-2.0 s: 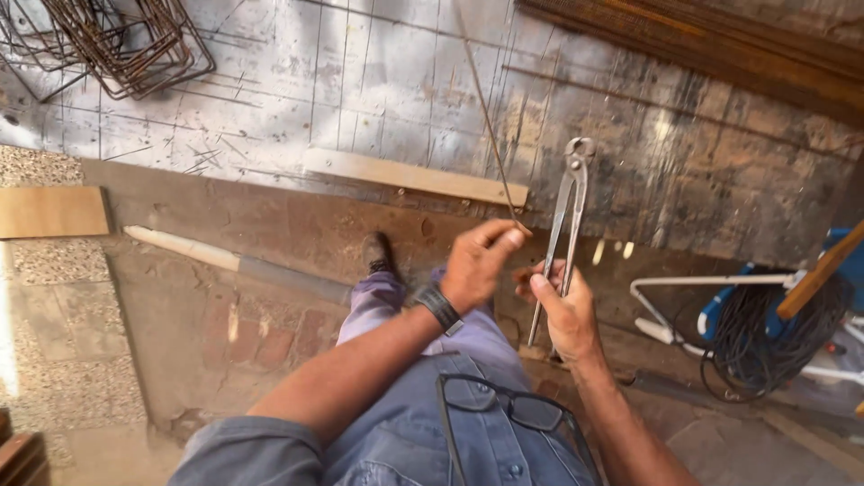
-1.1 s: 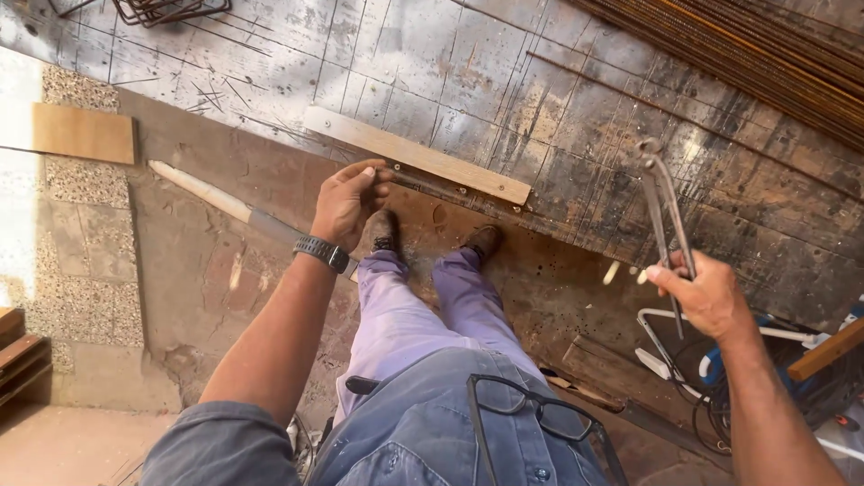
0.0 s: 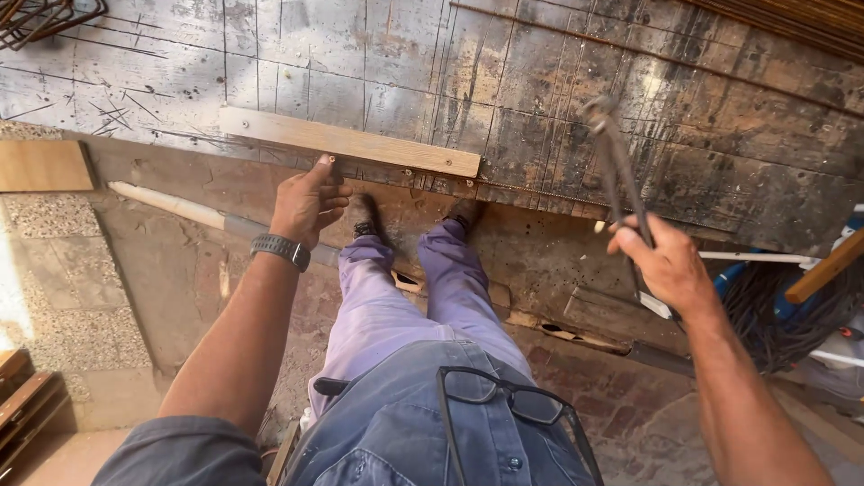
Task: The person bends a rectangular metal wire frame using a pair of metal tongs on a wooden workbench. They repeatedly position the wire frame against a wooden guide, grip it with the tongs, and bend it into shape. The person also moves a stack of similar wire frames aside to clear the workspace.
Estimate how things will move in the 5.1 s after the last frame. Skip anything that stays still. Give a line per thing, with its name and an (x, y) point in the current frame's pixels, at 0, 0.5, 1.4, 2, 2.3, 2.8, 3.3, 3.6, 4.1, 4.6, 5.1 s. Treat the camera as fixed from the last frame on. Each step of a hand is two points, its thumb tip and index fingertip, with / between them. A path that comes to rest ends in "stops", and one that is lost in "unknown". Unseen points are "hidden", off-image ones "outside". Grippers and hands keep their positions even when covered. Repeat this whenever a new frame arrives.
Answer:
long metal tongs (pincers): (621, 189) (538, 239) (538, 233) (494, 257) (455, 259) (426, 256) (419, 247) (416, 246) (429, 250) (460, 262) (467, 267)
right hand: (624, 237)/(614, 250) (575, 266)/(549, 260) (562, 261)/(558, 282) (484, 315)/(483, 320) (419, 306)/(415, 315) (384, 281)/(374, 289) (373, 267)/(363, 274) (366, 263)/(356, 269) (385, 278)/(381, 284) (435, 298)/(431, 314) (449, 300)/(449, 319)

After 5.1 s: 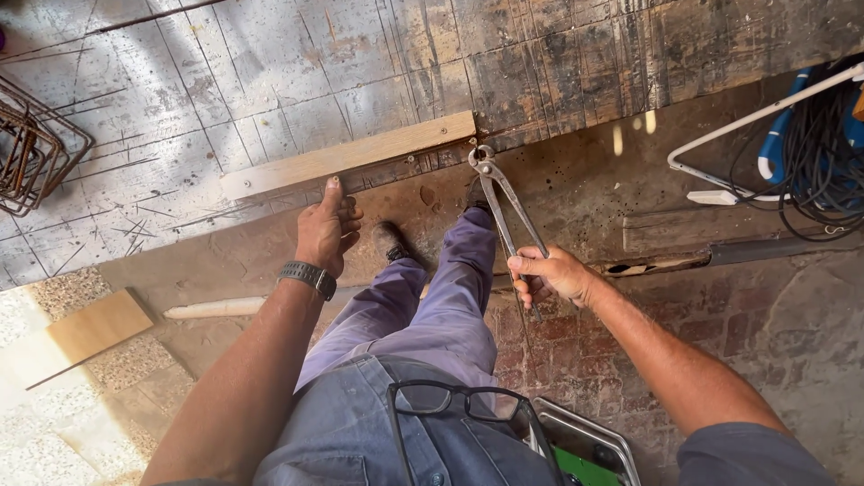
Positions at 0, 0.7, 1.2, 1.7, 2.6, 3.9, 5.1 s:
long metal tongs (pincers): (509, 219) (509, 228) (524, 202) (540, 146) (553, 161) (462, 67) (467, 59)
thin ribbed metal wire rod: (477, 139) (476, 139) (477, 136) (474, 143) (479, 137) (410, 161) (409, 160)
left hand: (334, 178)/(353, 204) (336, 177)/(357, 202) (334, 180)/(364, 197) (349, 185)/(360, 193) (352, 192)/(359, 199) (408, 202)/(424, 211) (416, 182)/(429, 200)
right hand: (505, 258)/(514, 277) (524, 265)/(502, 241) (499, 251)/(505, 245) (510, 208)/(517, 193) (501, 207)/(513, 198) (494, 150)/(494, 140) (494, 131)/(503, 113)

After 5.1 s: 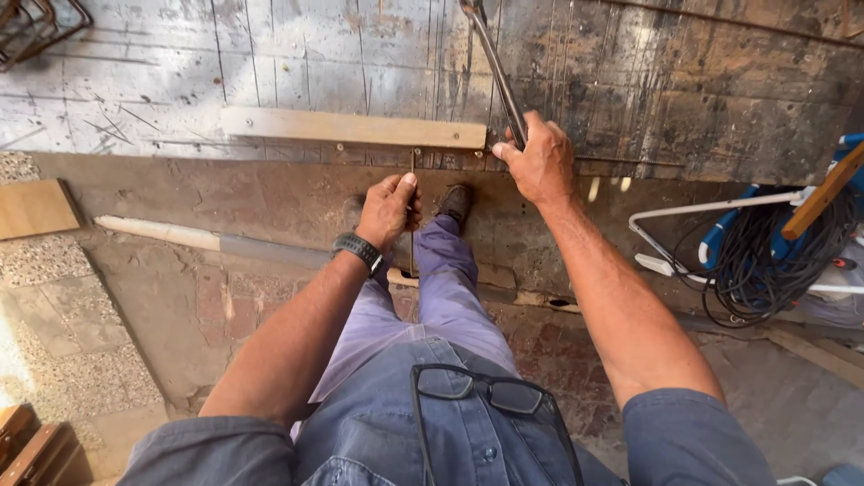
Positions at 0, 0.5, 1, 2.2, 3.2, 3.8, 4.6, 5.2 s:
long metal tongs (pincers): (497, 78) (500, 79) (504, 79) (556, 197) (556, 196) (559, 197) (526, 252) (564, 211)
right hand: (500, 152)/(513, 139) (500, 150)/(515, 137) (502, 146)/(512, 138) (594, 202)/(572, 220) (593, 207)/(572, 223) (613, 223)/(610, 249) (550, 302)/(551, 337) (607, 245)/(581, 235)

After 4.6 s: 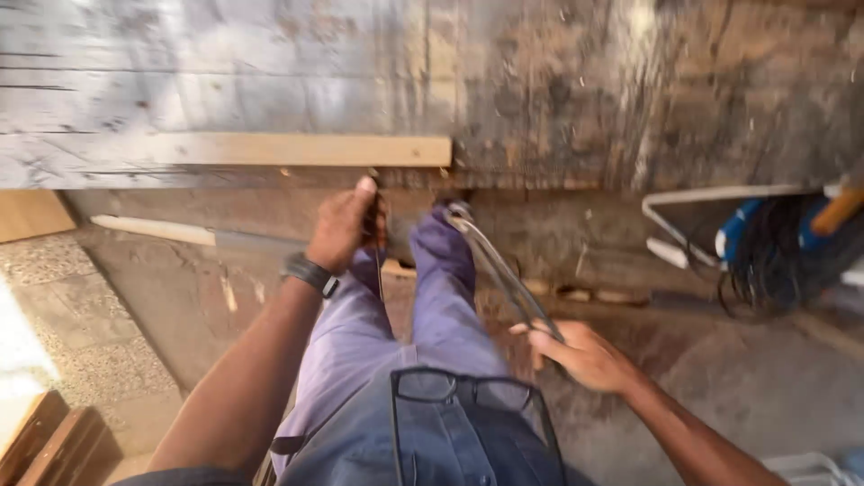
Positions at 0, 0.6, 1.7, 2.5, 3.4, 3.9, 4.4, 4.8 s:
long metal tongs (pincers): (502, 273) (545, 226) (538, 212) (528, 220) (447, 260) (419, 257) (408, 256) (402, 251)
right hand: (526, 331)/(528, 367) (591, 268)/(565, 251) (603, 245)/(564, 247) (573, 264)/(564, 279) (418, 336)/(410, 333) (374, 318)/(364, 316) (354, 308)/(345, 305) (346, 301)/(336, 298)

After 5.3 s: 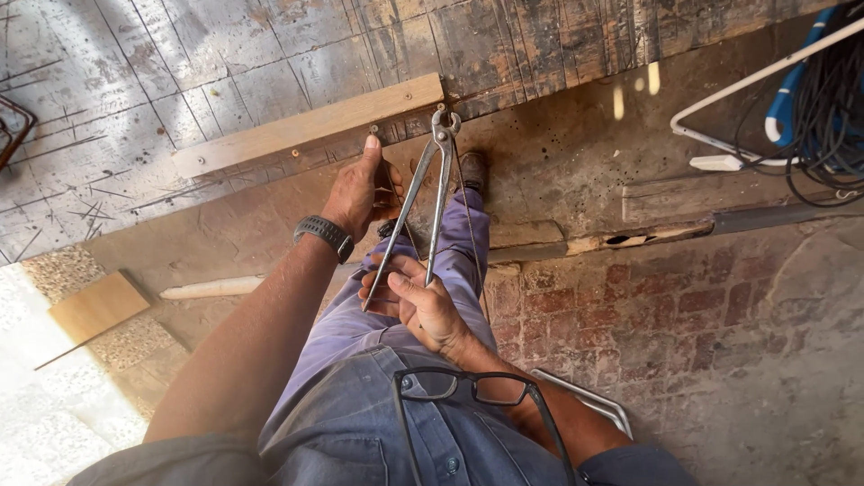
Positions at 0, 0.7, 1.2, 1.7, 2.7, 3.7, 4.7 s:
long metal tongs (pincers): (423, 205) (500, 186) (507, 171) (507, 170) (553, 7) (440, 10) (550, 130)
thin ribbed metal wire rod: (383, 128) (384, 126) (385, 126) (385, 125) (346, 123) (357, 210) (361, 212)
left hand: (371, 135)/(399, 179) (372, 140)/(402, 179) (375, 138)/(392, 188) (375, 137)/(403, 173) (362, 157)/(350, 115) (311, 163)/(342, 192) (302, 158)/(337, 193)
right hand: (387, 273)/(373, 258) (480, 254)/(484, 249) (491, 248)/(496, 241) (487, 252)/(494, 241) (603, 179)/(604, 152) (489, 96)/(501, 78) (609, 130)/(582, 151)

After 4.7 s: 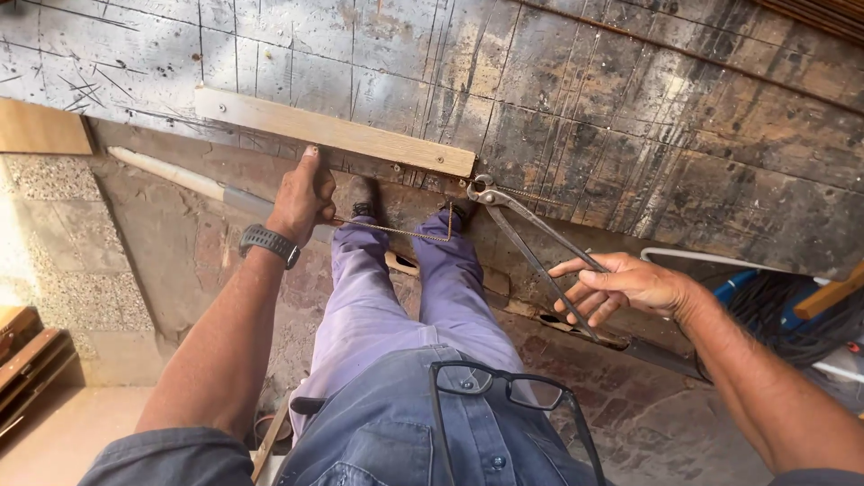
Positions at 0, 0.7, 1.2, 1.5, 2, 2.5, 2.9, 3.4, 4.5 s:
long metal tongs (pincers): (537, 243) (540, 234) (485, 260) (448, 260) (461, 270) (450, 265) (421, 259) (407, 251) (421, 272)
right hand: (580, 276)/(553, 273) (572, 276)/(575, 298) (468, 339)/(468, 331) (404, 325)/(404, 322) (458, 319)/(428, 303) (427, 314)/(406, 323) (380, 300)/(363, 304) (357, 283)/(343, 285) (384, 327)/(374, 291)

